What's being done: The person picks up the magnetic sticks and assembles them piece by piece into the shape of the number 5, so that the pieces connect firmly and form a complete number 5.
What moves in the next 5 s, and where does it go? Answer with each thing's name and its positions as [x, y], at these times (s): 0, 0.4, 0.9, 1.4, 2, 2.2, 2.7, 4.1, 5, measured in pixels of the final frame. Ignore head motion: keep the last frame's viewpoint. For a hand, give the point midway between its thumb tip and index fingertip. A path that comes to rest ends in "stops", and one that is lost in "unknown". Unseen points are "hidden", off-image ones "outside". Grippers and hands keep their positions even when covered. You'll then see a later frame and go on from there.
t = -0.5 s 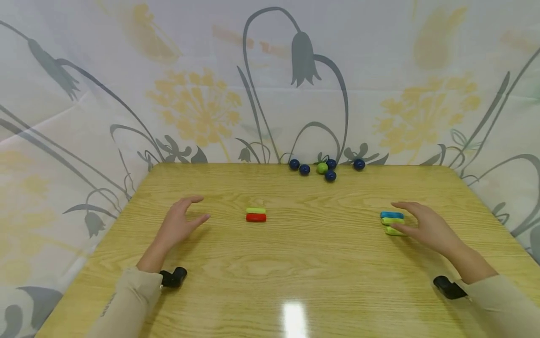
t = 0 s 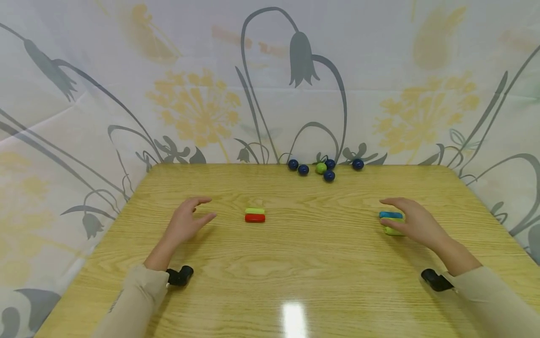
yellow-green magnetic stick: [255, 211] [255, 211] [255, 211] [255, 211] [255, 211] [255, 211] [256, 211] [270, 208] [289, 220]
left hand: [217, 206] [223, 205] [233, 205] [241, 205] [252, 205] [255, 207] [259, 210] [272, 208] [291, 219]
right hand: [381, 211] [376, 209] [367, 208] [363, 207] [359, 206] [357, 205] [352, 202] [342, 193] [339, 184]

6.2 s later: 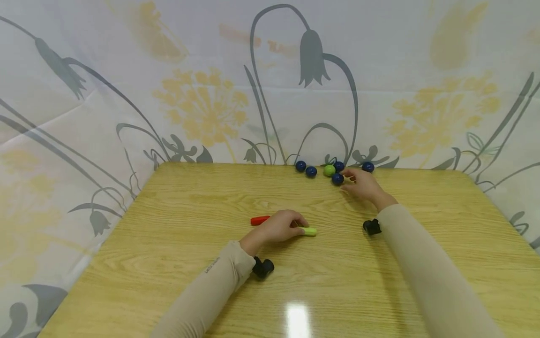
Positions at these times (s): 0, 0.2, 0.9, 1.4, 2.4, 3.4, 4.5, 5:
dark blue magnetic ball: [337, 179] [338, 180] [340, 188] [340, 195] [335, 216] [328, 229] stops
left hand: [309, 229] [309, 229] [309, 230] [309, 230] [308, 228] [313, 225] [302, 201] [301, 190]
right hand: [342, 180] [341, 180] [342, 187] [342, 196] [335, 216] [329, 229] stops

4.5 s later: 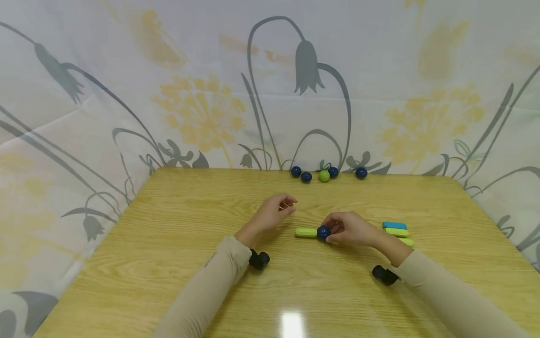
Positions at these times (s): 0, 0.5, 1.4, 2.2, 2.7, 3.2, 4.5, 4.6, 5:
dark blue magnetic ball: [306, 177] [306, 177] [306, 177] [306, 176] [306, 176] [306, 187] [292, 206] [292, 208] [290, 216]
left hand: [298, 205] [297, 195] [301, 181] [308, 175] [309, 172] [311, 187] [297, 206] [297, 208] [295, 217]

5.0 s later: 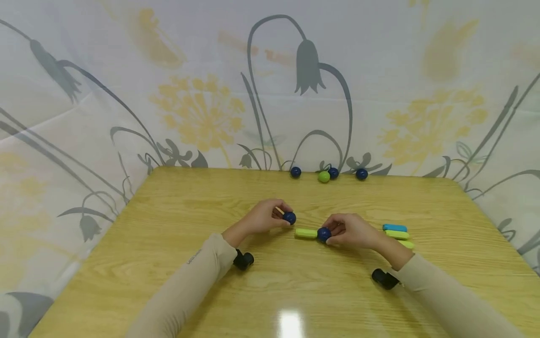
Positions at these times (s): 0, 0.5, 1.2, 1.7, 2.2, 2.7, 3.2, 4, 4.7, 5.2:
red magnetic stick: hidden hidden hidden hidden [262, 226] [264, 237] [271, 244] [283, 249] [287, 250] [288, 247]
dark blue magnetic ball: [289, 218] [289, 230] stops
left hand: [294, 219] [292, 231] [288, 221] [270, 220] [269, 227] [271, 231] [278, 237] [288, 233] stops
right hand: [326, 235] [326, 235] [325, 234] [326, 234] [325, 234] [326, 234] [325, 234] [325, 234] [326, 234] [332, 219]

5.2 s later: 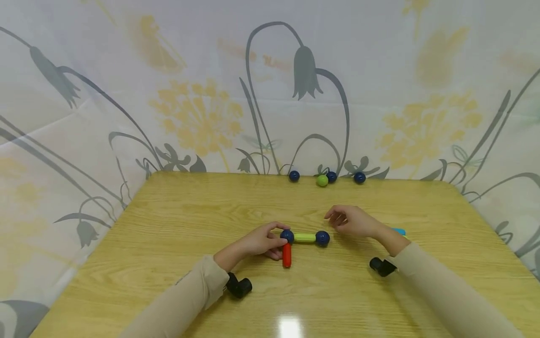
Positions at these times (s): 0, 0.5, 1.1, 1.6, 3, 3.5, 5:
green magnetic ball: [322, 180] [322, 180] [321, 181] [311, 193] [315, 214] [313, 228] [292, 262]
right hand: [331, 222] [329, 194] [328, 189] [314, 193] [317, 215] [315, 228] [294, 263]

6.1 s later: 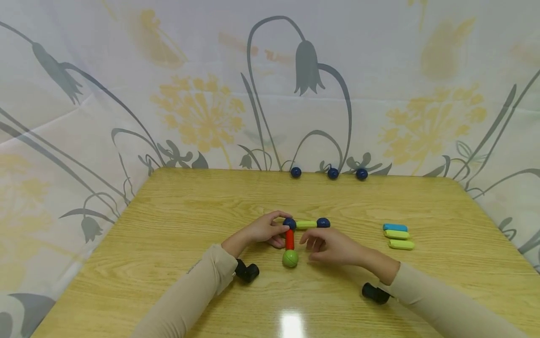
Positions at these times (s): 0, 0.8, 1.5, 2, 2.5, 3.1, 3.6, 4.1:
right hand: [306, 250] [326, 234] [339, 218] [345, 205] [352, 186] [368, 199] [391, 225] [393, 226]

